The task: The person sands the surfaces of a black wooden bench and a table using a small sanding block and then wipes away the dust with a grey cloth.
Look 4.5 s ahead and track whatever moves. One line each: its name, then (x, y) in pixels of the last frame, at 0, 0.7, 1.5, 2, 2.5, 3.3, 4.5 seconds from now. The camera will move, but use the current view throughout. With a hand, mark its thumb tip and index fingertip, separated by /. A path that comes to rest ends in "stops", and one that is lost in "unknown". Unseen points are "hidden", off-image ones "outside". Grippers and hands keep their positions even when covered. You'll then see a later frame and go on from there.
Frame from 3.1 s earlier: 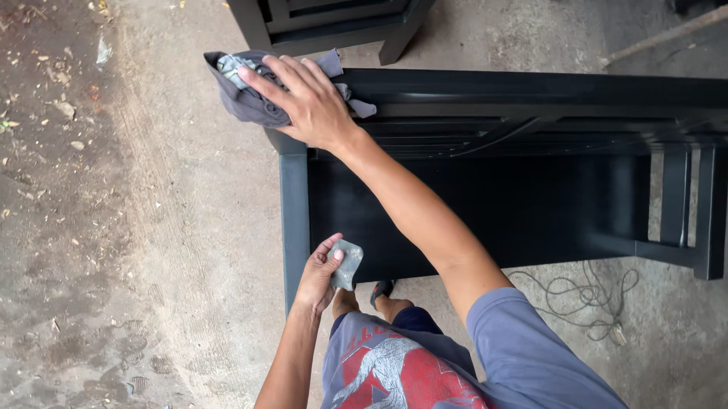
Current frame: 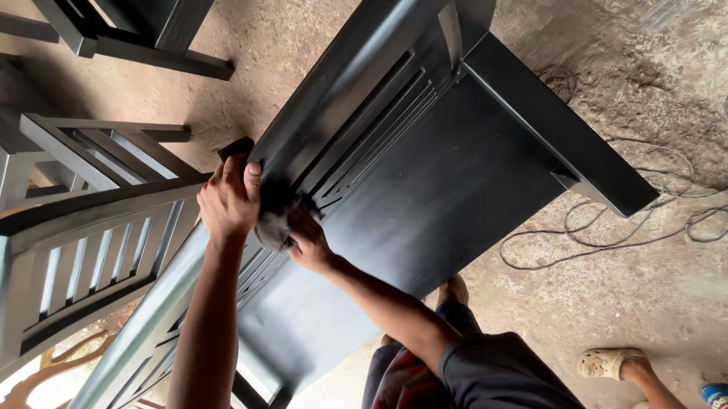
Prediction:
grey cloth: (282, 220) (363, 163) (467, 88) (318, 210) (373, 119) (348, 195) (435, 111)
small grey sandpaper pad: (235, 150) (252, 120) (249, 128) (242, 134) (241, 137) hidden hidden
left hand: (256, 162)/(243, 153) (283, 143)/(256, 129) (284, 144)/(253, 137) (284, 146)/(250, 142) (282, 146)/(250, 151) (306, 152)/(256, 151) (293, 166)/(242, 147)

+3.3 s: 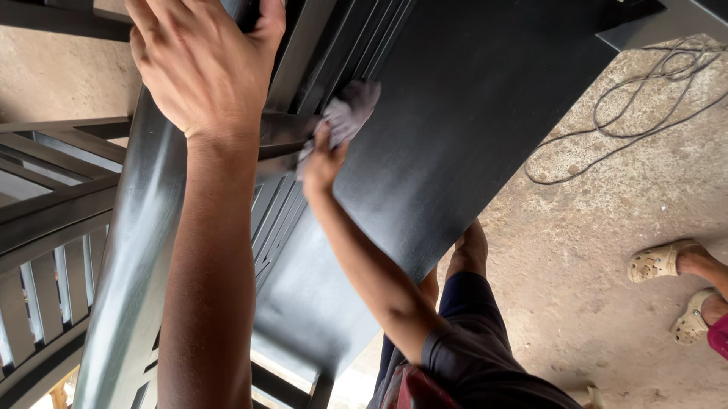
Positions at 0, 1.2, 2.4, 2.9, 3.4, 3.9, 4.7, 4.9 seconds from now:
grey cloth: (347, 116) outside (365, 81) (367, 74) outside (338, 117) (436, 20) outside
left hand: outside (257, 14)/outside outside outside outside outside outside outside
right hand: (326, 125)/(324, 125) outside (355, 87)/(344, 93) (351, 89)/(354, 83) outside (324, 137)/(330, 115) (425, 46)/(433, 18) outside

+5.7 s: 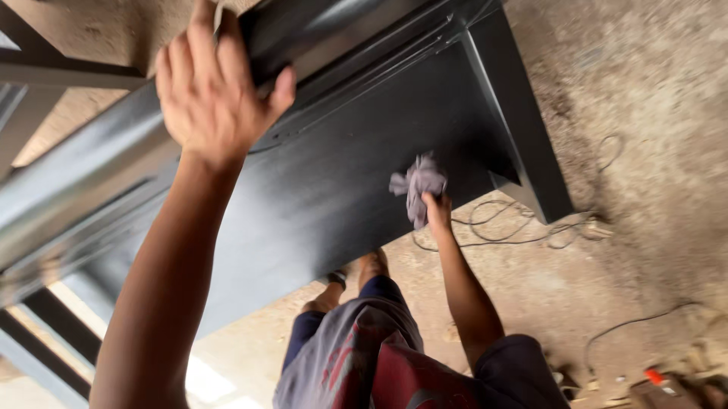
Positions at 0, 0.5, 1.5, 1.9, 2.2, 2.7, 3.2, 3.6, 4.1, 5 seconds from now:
grey cloth: (421, 185) (442, 353) (401, 348) (424, 386) (360, 359) (255, 394) outside outside outside outside
small grey sandpaper pad: (220, 17) (246, 250) outside outside outside outside outside outside outside outside
left hand: (282, 65)/(225, 20) (251, 318)/(252, 306) outside outside outside outside outside outside outside outside
right hand: (424, 194)/(427, 185) (432, 356)/(446, 350) (392, 356)/(400, 337) (411, 398)/(425, 380) (349, 369)/(353, 343) (257, 405)/(250, 379) outside/(247, 405) outside/(119, 401) outside outside

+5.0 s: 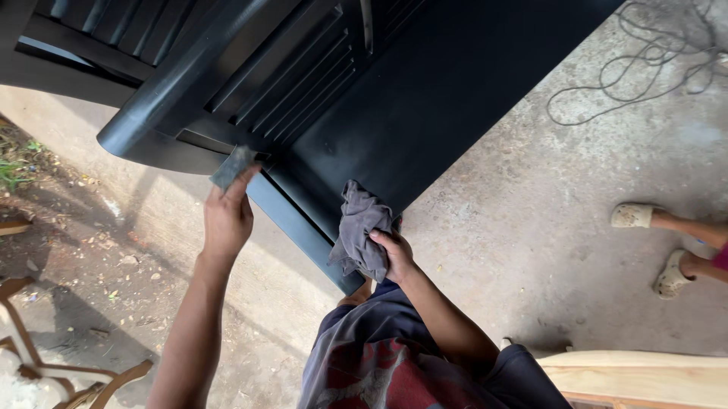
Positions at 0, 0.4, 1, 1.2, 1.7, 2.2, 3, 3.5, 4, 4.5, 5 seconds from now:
grey cloth: (364, 232) (368, 159) (252, 99) (250, 109) (292, 83) (297, 149) (347, 89) (285, 157) (249, 141) outside (367, 89)
small grey sandpaper pad: (233, 167) outside outside outside outside outside hidden hidden hidden outside outside
left hand: (237, 185)/(257, 163) (250, 26)/outside (248, 17)/(199, 12) (250, 18)/(200, 5) (247, 19)/(198, 5) (246, 16)/(198, 12) (242, 18)/(195, 1) (246, 35)/(223, 63) (247, 17)/(208, 26) (238, 20)/(197, 19) (236, 20)/outside
right hand: (372, 233)/(363, 222) (377, 162)/(370, 151) (230, 119)/(245, 97) (229, 123)/(245, 96) (274, 101)/(292, 81) (290, 149)/(301, 143) (347, 89)/(357, 82) (307, 110)/(315, 105) (244, 151)/(247, 140) outside (367, 84)/(375, 86)

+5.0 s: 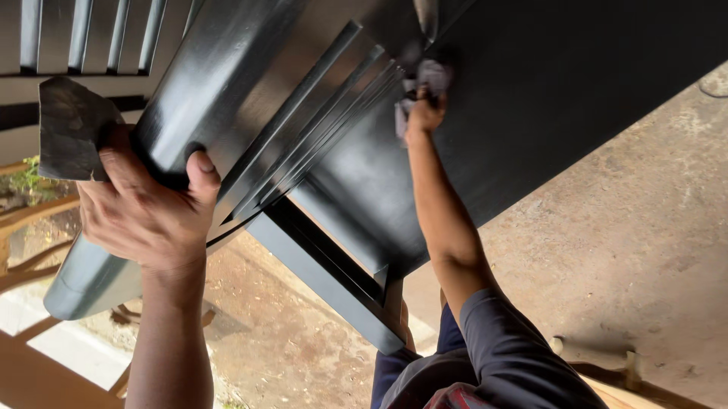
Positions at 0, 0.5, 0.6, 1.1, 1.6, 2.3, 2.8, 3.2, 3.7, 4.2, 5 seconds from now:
grey cloth: (423, 89) (374, 201) (421, 224) (571, 282) (597, 119) (449, 16) (421, 101) (391, 102) outside (457, 50) (459, 34)
small grey sandpaper pad: (75, 128) (81, 124) (84, 127) (90, 120) outside outside outside outside hidden hidden outside
left hand: (190, 157)/(104, 126) (192, 158)/(133, 147) (194, 160)/(138, 152) (205, 144)/(147, 155) (251, 22)/(212, 47) outside outside outside outside outside outside
right hand: (423, 84)/(435, 80) (379, 209)/(381, 194) (427, 232)/(429, 218) (580, 301)/(578, 265) (629, 134)/(596, 100) (416, 45)/(419, 29) (427, 92)/(423, 91) (403, 90)/(393, 91) outside (477, 17)/(475, 19) (455, 32)/(456, 19)

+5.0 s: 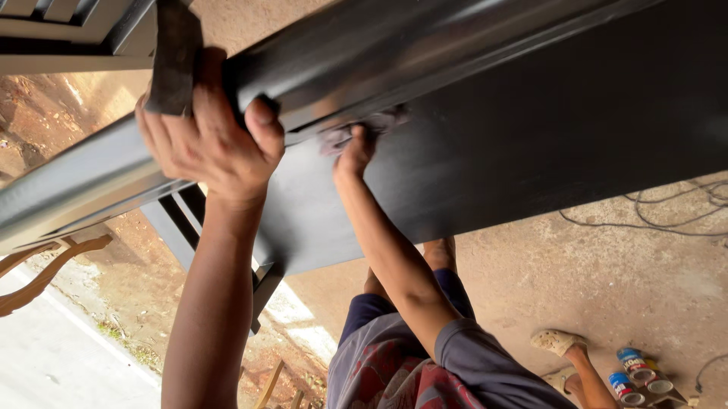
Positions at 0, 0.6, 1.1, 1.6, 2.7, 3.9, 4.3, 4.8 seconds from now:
grey cloth: (362, 130) (464, 95) (591, 54) (381, 147) (340, 133) outside (518, 401) (505, 369)
small grey sandpaper pad: (175, 59) (194, 86) (200, 84) (185, 70) (179, 77) (170, 149) (276, 342) (309, 402)
left hand: (250, 117)/(210, 55) (243, 113)/(216, 61) (246, 110)/(215, 57) (247, 109)/(216, 57) (236, 116)/(220, 63) (242, 188)/(203, 144) (281, 379)/(282, 367) (312, 404)/(317, 396)
right hand: (357, 129)/(366, 116) (441, 99)/(471, 86) (540, 54)/(576, 32) (362, 165)/(380, 145) (319, 148)/(340, 125) outside/(501, 400) (521, 400)/(529, 382) (506, 373)/(515, 348)

